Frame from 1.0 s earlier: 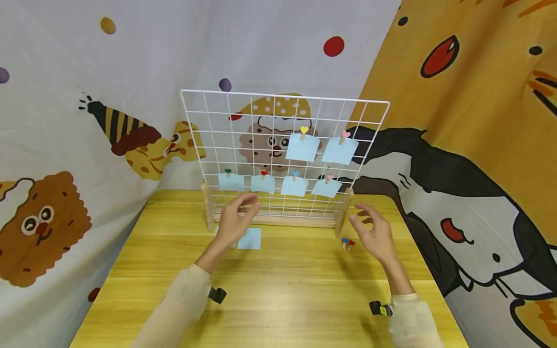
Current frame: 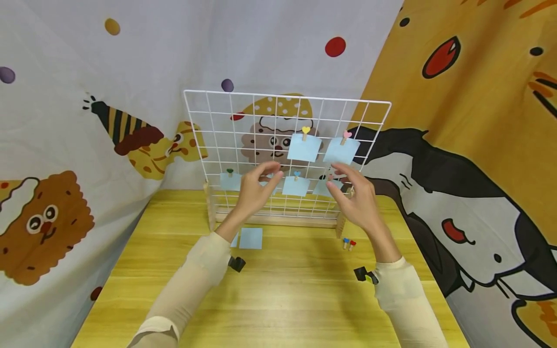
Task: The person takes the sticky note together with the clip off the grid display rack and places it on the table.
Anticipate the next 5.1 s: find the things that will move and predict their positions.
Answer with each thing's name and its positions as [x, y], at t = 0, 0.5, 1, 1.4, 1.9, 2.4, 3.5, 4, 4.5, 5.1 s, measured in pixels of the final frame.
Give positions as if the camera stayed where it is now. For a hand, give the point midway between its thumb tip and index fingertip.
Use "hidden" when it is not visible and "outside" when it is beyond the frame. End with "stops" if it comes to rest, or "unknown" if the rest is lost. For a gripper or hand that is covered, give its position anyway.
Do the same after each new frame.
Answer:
left hand: [282, 169] [288, 162] stops
right hand: [332, 176] [322, 159] [317, 148] [312, 141] [306, 134] [306, 134] [307, 132] stops

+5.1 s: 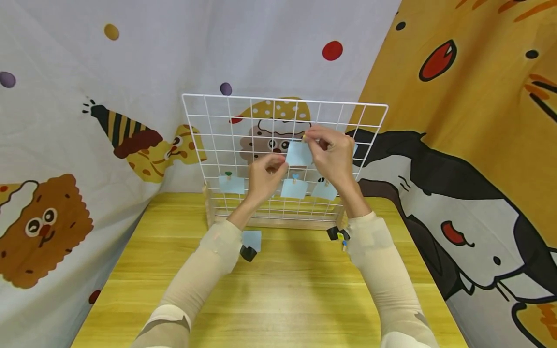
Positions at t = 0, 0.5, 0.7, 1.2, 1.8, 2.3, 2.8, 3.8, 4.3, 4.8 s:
light blue sticky note: [299, 154] [293, 161] [291, 165] [284, 178] [275, 194] [273, 215] [273, 230] [273, 239] stops
yellow heart clip: [305, 138] [307, 146] [308, 151] [314, 164] [320, 187] [327, 203] [335, 219] [339, 240] [343, 246] [352, 250]
left hand: [288, 162] [281, 170] [278, 173] [272, 186] [264, 204] [263, 224] [263, 240] [265, 250] stops
right hand: [308, 133] [312, 144] [313, 150] [318, 165] [323, 190] [330, 205] [336, 221] [341, 241] [345, 248] [354, 252]

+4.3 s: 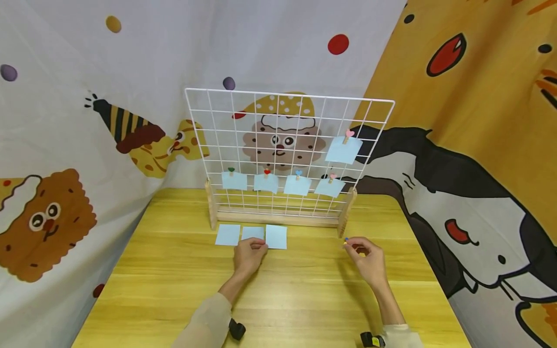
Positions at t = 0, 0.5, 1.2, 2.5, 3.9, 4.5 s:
yellow heart clip: [346, 244] [354, 247] [363, 254] [359, 247] stops
left hand: [268, 246] [268, 246] [268, 247] [267, 247] [274, 241] [291, 218]
right hand: [348, 245] [357, 250] [370, 251] [364, 245] [367, 237] [369, 220]

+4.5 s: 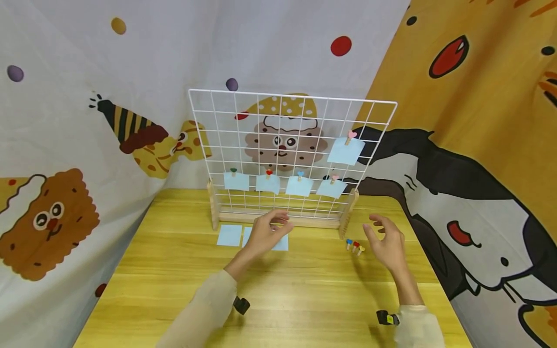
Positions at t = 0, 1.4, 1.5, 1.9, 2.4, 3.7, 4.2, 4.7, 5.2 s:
left hand: [293, 219] [322, 172] [322, 171] [325, 167] [331, 162] stops
right hand: [371, 221] [362, 163] [362, 159] [359, 148] [355, 138] [353, 136] stops

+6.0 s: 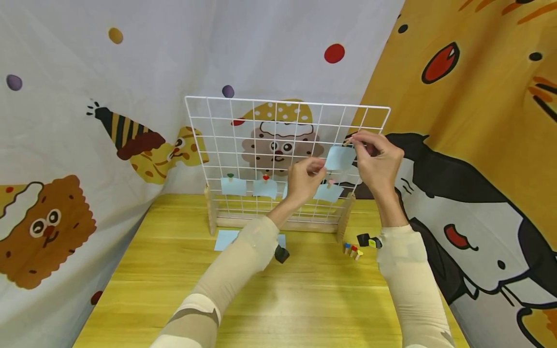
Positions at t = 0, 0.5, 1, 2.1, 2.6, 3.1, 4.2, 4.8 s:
light blue sticky note: [339, 159] [336, 163] [328, 173] [307, 201] [301, 216] [296, 230] [297, 243] [297, 244]
pink heart clip: [349, 141] [349, 148] [350, 159] [350, 195] [355, 211] [357, 224] [364, 252] [366, 258]
left hand: [327, 165] [323, 171] [314, 181] [296, 211] [291, 225] [288, 240] [291, 253] [290, 253]
right hand: [356, 136] [357, 145] [357, 157] [356, 195] [361, 211] [362, 224] [367, 253] [370, 257]

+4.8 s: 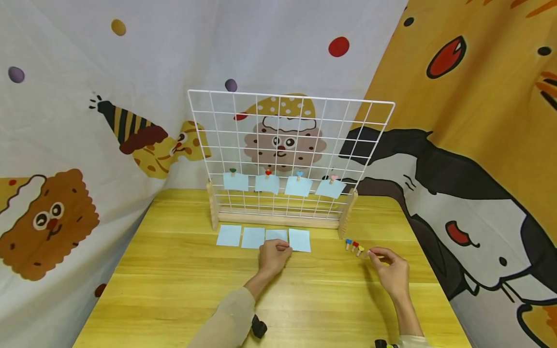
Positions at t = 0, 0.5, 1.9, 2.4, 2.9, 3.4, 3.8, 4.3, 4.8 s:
left hand: [292, 249] [292, 249] [290, 253] [290, 255] [290, 257] [273, 249] [257, 241] [240, 233] [229, 225]

